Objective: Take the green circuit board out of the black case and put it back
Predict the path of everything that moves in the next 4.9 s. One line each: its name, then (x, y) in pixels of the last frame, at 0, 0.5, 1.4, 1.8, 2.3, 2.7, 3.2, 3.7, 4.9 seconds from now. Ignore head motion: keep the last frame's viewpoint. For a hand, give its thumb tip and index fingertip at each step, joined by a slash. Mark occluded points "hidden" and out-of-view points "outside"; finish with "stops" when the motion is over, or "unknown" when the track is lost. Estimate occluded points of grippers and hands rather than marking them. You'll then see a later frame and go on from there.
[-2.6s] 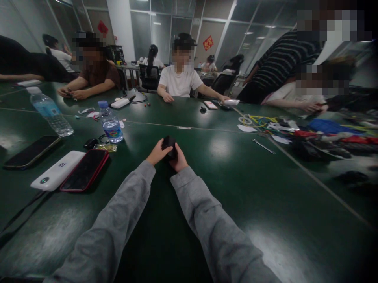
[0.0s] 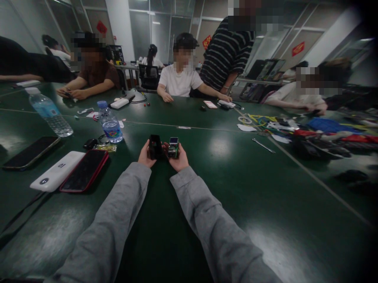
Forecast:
green circuit board: (174, 148) (173, 147) (172, 148) (171, 146) (163, 141) (163, 141) (162, 140) (160, 141) (163, 145)
left hand: (150, 139)/(158, 141) (151, 140)/(158, 141) (152, 140)/(159, 140) (152, 141)/(159, 140) (154, 141)/(161, 140) (152, 141)/(159, 140) (151, 140)/(159, 138) (151, 139)/(161, 138) (157, 144)/(160, 141)
right hand: (178, 143)/(169, 141) (178, 143)/(169, 141) (175, 145)/(168, 141) (175, 141)/(169, 138) (160, 142)/(168, 132) (162, 143)/(167, 132) (159, 146)/(165, 131) (158, 148)/(165, 131) (176, 143)/(173, 142)

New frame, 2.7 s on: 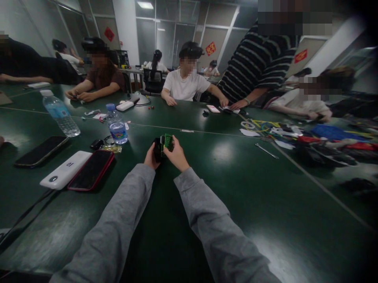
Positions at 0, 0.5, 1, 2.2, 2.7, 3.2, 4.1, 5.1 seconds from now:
black plastic case: (158, 149) (158, 149) (158, 150) (162, 150) (172, 148) (173, 145) (159, 148) (158, 148)
green circuit board: (168, 143) (167, 143) (165, 144) (167, 148) (174, 150) (181, 152) (178, 149) (165, 142)
left hand: (157, 143)/(164, 143) (156, 142)/(164, 141) (156, 141)/(166, 141) (162, 146)/(164, 144) (174, 152)/(168, 139) (173, 148)/(167, 135) (154, 143)/(160, 142) (157, 143)/(163, 142)
right hand: (167, 146)/(172, 135) (164, 148)/(170, 133) (163, 150)/(170, 134) (180, 146)/(177, 145) (179, 147)/(173, 147) (179, 147)/(177, 146) (181, 148)/(177, 144) (163, 143)/(167, 132)

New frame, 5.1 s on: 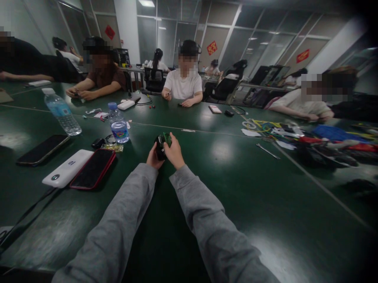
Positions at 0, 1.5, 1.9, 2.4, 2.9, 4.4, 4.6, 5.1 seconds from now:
black plastic case: (160, 148) (165, 149) (173, 148) (175, 148) (175, 147) (162, 148) stops
green circuit board: (167, 141) (169, 147) hidden hidden hidden (180, 148) (178, 148) (170, 144)
left hand: (159, 142)/(164, 141) (165, 143)/(167, 142) (174, 148)/(169, 141) (178, 150)/(172, 141) (177, 149)/(172, 139) (159, 141)/(165, 142) (163, 142)/(169, 143) (164, 143)/(166, 142)
right hand: (165, 143)/(169, 132) (182, 146)/(178, 145) (180, 146)/(176, 145) (181, 147)/(177, 147) (181, 147)/(177, 146) (183, 148)/(178, 143) (182, 146)/(177, 143) (174, 141)/(177, 136)

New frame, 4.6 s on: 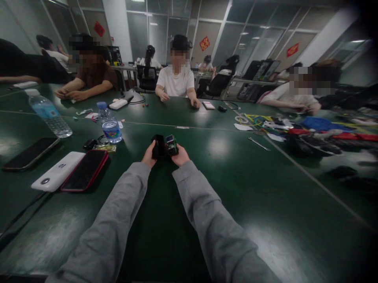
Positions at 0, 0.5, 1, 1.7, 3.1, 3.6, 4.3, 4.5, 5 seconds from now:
black plastic case: (158, 147) (157, 146) (155, 147) (157, 147) (165, 145) (166, 144) (155, 147) (155, 149) (149, 148)
green circuit board: (172, 145) (163, 142) (157, 143) (159, 144) hidden hidden (171, 145) stops
left hand: (156, 140)/(162, 140) (157, 140)/(159, 140) (154, 141)/(159, 141) (155, 140)/(156, 140) (168, 146)/(161, 138) (167, 146)/(162, 138) (146, 137)/(158, 140) (146, 139)/(157, 142) (138, 140)/(155, 140)
right hand: (175, 143)/(171, 140) (167, 138)/(169, 133) (164, 140)/(166, 134) (171, 144)/(168, 140) stops

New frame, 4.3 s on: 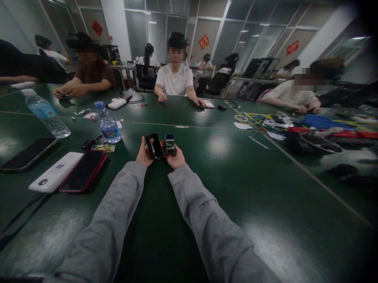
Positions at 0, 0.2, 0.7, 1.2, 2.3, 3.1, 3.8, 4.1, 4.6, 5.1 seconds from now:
green circuit board: (170, 145) (170, 144) (169, 144) (169, 144) (168, 144) (170, 143) (159, 139) (155, 142) (154, 142) (154, 145)
left hand: (145, 137)/(156, 139) (145, 138)/(156, 142) (137, 139)/(153, 140) (137, 139)/(153, 142) (137, 139)/(155, 142) (140, 139)/(156, 140) stops
right hand: (172, 143)/(164, 140) (172, 143)/(165, 140) (173, 144)/(165, 140) (172, 144)/(165, 139) (172, 143)/(164, 140) (174, 140)/(171, 136) (156, 141)/(159, 130) (154, 145)/(155, 133) (154, 143)/(155, 135) (163, 141)/(162, 138)

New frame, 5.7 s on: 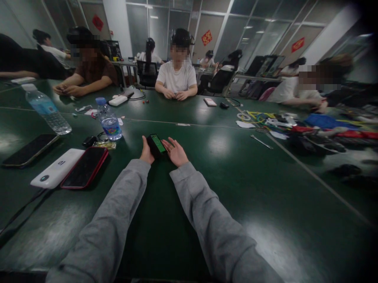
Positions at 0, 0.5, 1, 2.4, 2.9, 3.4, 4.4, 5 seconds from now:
black plastic case: (156, 146) (162, 145) (166, 141) (156, 130) (160, 139) (161, 141) stops
green circuit board: (158, 143) hidden hidden (171, 143) (174, 142) (174, 142) (175, 139) (171, 141)
left hand: (144, 136)/(159, 137) (161, 140)/(160, 136) (172, 145)/(159, 130) (148, 128)/(150, 127) (154, 139)/(155, 141) (156, 140)/(160, 139) (162, 141)/(161, 141) (164, 141)/(161, 140)
right hand: (174, 140)/(169, 138) (171, 139)/(168, 137) (173, 138)/(169, 136) (175, 140)/(169, 137) (177, 139)/(172, 137) (177, 139)/(172, 138) (180, 136)/(176, 134) (175, 135)/(173, 132)

